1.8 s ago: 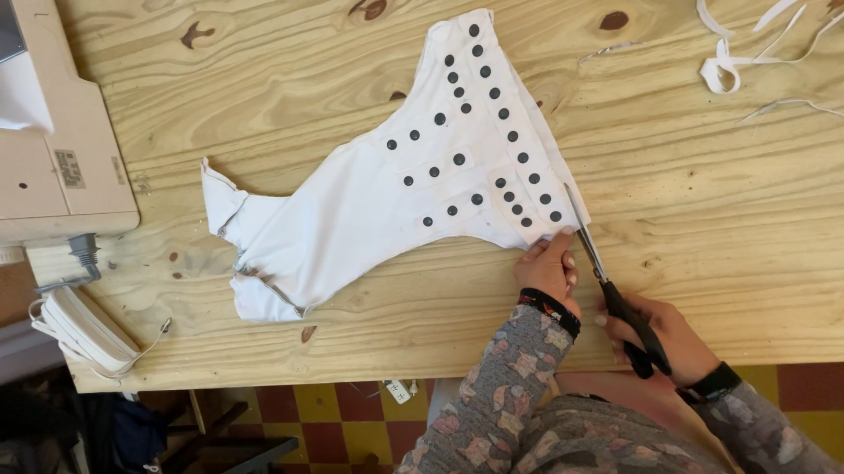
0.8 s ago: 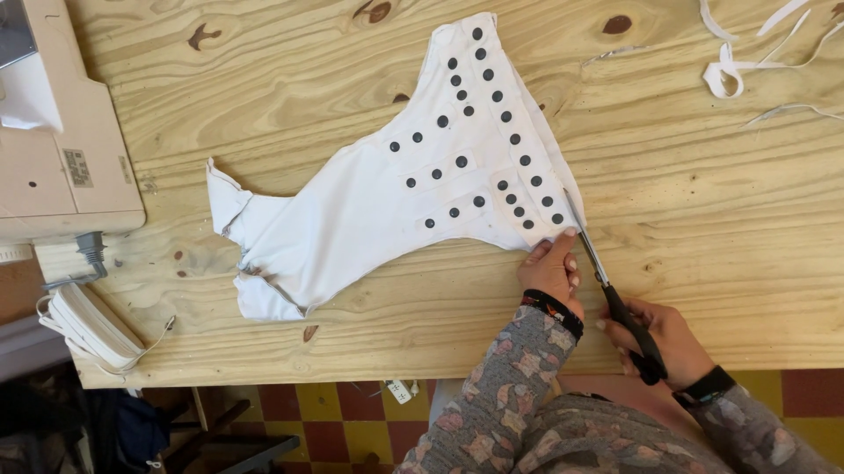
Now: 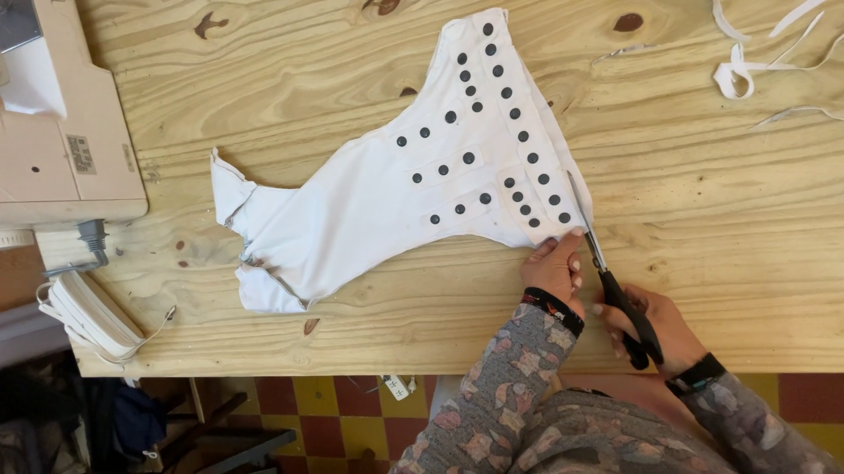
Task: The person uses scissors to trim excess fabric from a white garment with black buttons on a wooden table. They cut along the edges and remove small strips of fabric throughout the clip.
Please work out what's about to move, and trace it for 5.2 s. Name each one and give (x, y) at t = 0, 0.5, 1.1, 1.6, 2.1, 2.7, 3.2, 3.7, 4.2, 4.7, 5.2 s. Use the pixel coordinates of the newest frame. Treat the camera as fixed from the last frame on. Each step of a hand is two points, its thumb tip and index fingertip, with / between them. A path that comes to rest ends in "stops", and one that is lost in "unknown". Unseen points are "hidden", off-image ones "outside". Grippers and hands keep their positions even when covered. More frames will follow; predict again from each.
black-handled scissors: (608, 276) (605, 274) (605, 275) (610, 278) (608, 261) (599, 241) (596, 242) (599, 241) (592, 222) stops
left hand: (581, 227)/(560, 248) (583, 229)/(563, 252) (582, 229)/(561, 252) (581, 231)/(561, 254) (581, 231)/(560, 250) (584, 233)/(569, 256) (584, 236)/(564, 264) (583, 240)/(565, 261) (584, 241)/(569, 267) stops
right hand: (591, 308)/(606, 317) (595, 306)/(601, 315) (596, 308)/(593, 310) (596, 308)/(626, 331) (609, 288)/(600, 297) (587, 268)/(596, 284) (584, 271)/(597, 289) (599, 265)/(608, 294) (587, 243)/(606, 276) (579, 243)/(604, 267) (578, 245)/(605, 269)

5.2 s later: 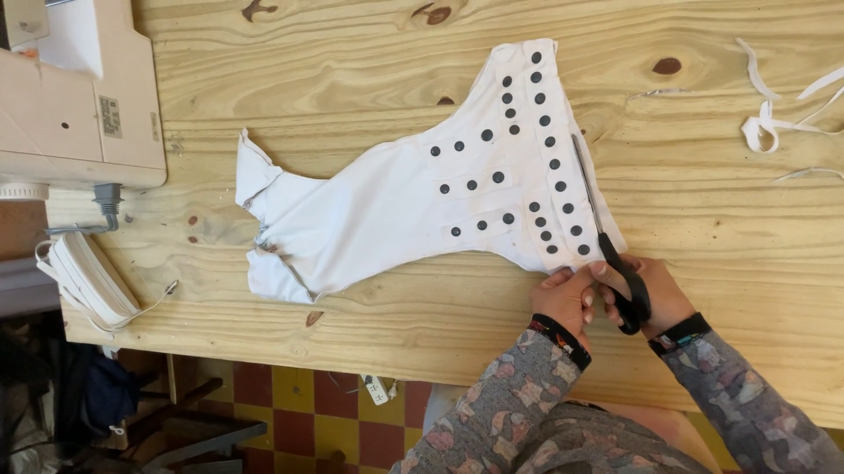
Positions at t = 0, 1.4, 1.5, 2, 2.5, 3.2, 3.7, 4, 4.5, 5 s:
black-handled scissors: (604, 240) (598, 216) (601, 217) (604, 220) (605, 221) (618, 231) (618, 231) (607, 229) (608, 230) (611, 222)
left hand: (596, 259)/(577, 286) (545, 208)/(551, 198) (550, 178)/(564, 152) (569, 162)/(554, 110) (568, 266)/(565, 236) (555, 240)/(562, 233) (556, 242)/(566, 234) (563, 242)/(566, 225) (577, 225)/(580, 219) (579, 225)/(583, 218)
right hand: (590, 262)/(612, 289) (585, 233)/(595, 261) (588, 232)/(595, 261) (586, 244)/(601, 266) (588, 248)/(600, 266) (589, 257)/(598, 266) (587, 256)/(595, 268) (586, 259)/(597, 273) (585, 260)/(595, 276) (597, 248)/(605, 261)

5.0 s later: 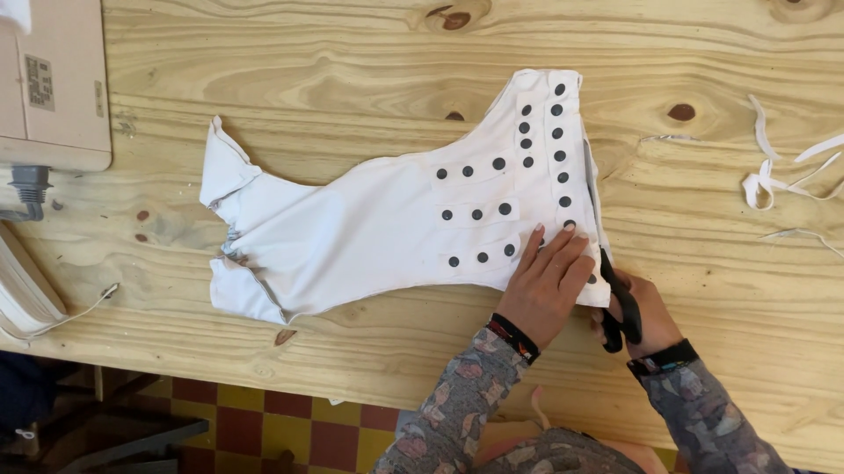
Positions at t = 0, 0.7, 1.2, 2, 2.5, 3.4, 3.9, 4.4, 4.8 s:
black-handled scissors: (604, 257) (605, 261) (606, 259) (607, 243) (607, 252) (594, 239) (598, 244) (599, 233) (598, 231)
left hand: (585, 266)/(590, 260) (584, 268)/(589, 262) (583, 267)/(587, 261) (587, 270)/(590, 266) (586, 273)/(587, 270) (566, 266)/(581, 237) (563, 235)/(579, 230) (577, 236)/(585, 231) (576, 242)/(586, 237)
right hand: (589, 282)/(594, 294) (580, 287)/(588, 298) (582, 285)/(591, 295) (578, 264)/(585, 278) (581, 267)/(582, 270) (576, 271)/(583, 281) (581, 279)/(588, 284) (580, 261)/(582, 268) (572, 256)/(574, 260)

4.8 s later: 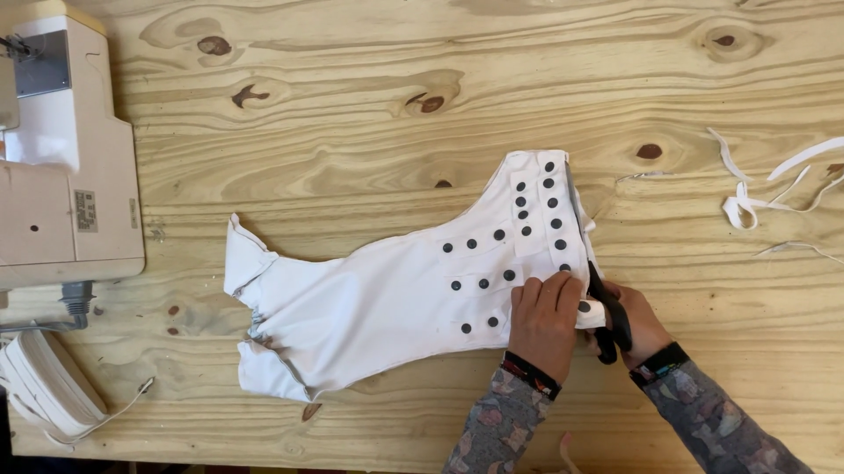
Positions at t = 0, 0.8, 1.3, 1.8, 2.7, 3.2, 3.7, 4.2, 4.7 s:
white garment with black buttons: (426, 290) (415, 288) (413, 276) stops
left hand: (569, 289)/(578, 283) (570, 189)/(558, 162) (561, 175)/(549, 158) (565, 182)/(551, 163) (570, 175)/(559, 177) (573, 174)/(558, 179) (574, 181)/(567, 181) (582, 185)/(572, 188) (581, 168)/(567, 183)
right hand: (573, 299)/(576, 301) (578, 308)/(587, 314) (573, 307)/(577, 308) (577, 299)/(584, 303) (581, 301)/(582, 299) (579, 295)/(584, 300) (580, 299)/(581, 296) (578, 293)/(582, 295) (578, 292)/(580, 288)

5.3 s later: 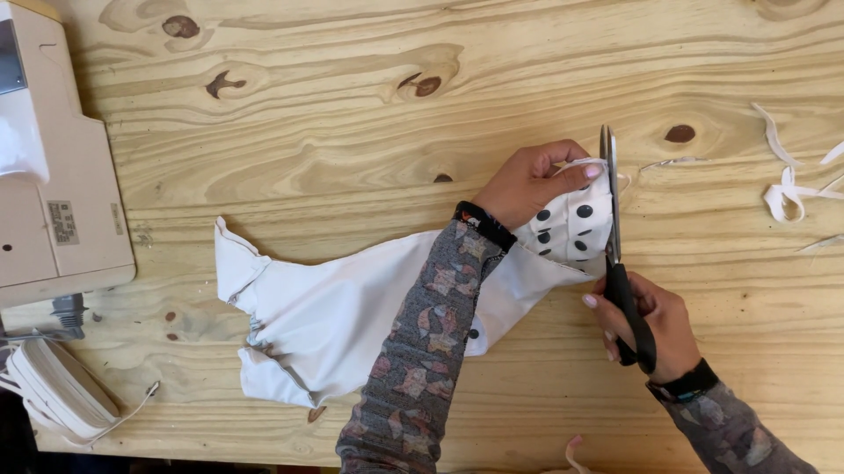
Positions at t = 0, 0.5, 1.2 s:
right hand: (587, 300)/(594, 303) (600, 316)/(592, 301) (593, 297)/(594, 287)

